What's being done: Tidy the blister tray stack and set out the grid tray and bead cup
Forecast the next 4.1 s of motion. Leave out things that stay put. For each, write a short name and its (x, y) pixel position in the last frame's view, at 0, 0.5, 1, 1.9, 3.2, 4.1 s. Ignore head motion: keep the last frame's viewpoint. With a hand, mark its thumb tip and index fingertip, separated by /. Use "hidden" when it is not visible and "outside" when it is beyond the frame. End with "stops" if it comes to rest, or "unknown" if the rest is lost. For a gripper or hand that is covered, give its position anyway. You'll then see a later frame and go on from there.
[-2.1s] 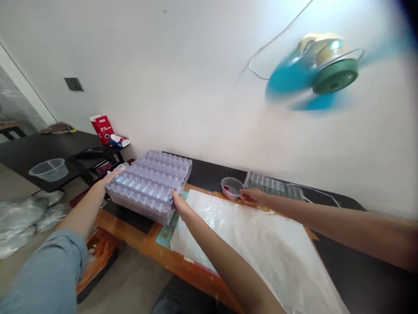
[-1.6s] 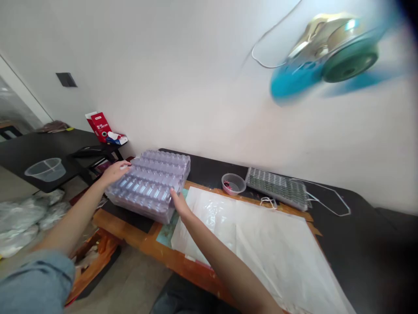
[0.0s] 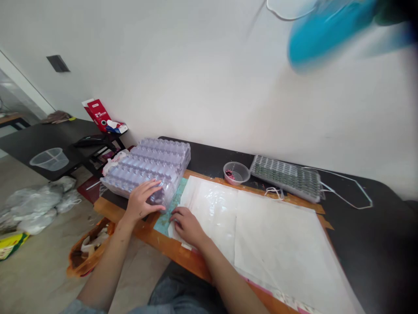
left hand: (165, 202)/(163, 189) (161, 203)/(163, 200) (160, 198)/(162, 199) (156, 197)/(161, 197) (153, 198)/(157, 192) (148, 180)/(152, 178)
right hand: (177, 224)/(169, 223) (177, 224)/(169, 222) (177, 224)/(169, 223) (177, 224)/(170, 223) (177, 224)/(169, 223) (169, 214)/(162, 198)

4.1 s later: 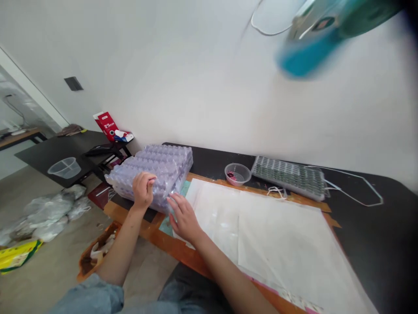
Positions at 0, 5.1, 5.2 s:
single clear blister tray: (149, 167) outside outside
left hand: (153, 181)/(157, 180) (212, 193)/(214, 177) (218, 180)/(220, 161)
right hand: (173, 214)/(166, 199) (314, 235)/(301, 228) (295, 262)/(288, 247)

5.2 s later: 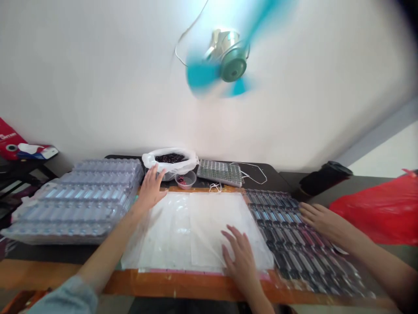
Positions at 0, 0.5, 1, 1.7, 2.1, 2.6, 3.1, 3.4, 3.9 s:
clear cup of pink beads: (185, 180) (186, 180) (192, 198) (190, 222) (185, 216) (188, 218) (189, 215) (189, 215) (203, 201)
small black ring clip: hidden hidden (188, 197) (202, 204) (210, 208) (224, 224) (196, 236) stops
left hand: (166, 189)/(166, 170) (181, 188)/(183, 184) (182, 206)/(187, 209) (196, 241)/(189, 204) (191, 230)/(180, 202) (191, 230)/(180, 203) (191, 227)/(179, 201) (192, 229)/(180, 201) (204, 212)/(196, 188)
right hand: (227, 241)/(222, 231) (214, 250)/(206, 241) (217, 244)/(211, 238) (197, 220)/(192, 221) (214, 210)/(210, 207) (220, 225)/(219, 218) (196, 241)/(193, 232) (196, 244)/(196, 240) (198, 239)/(193, 240)

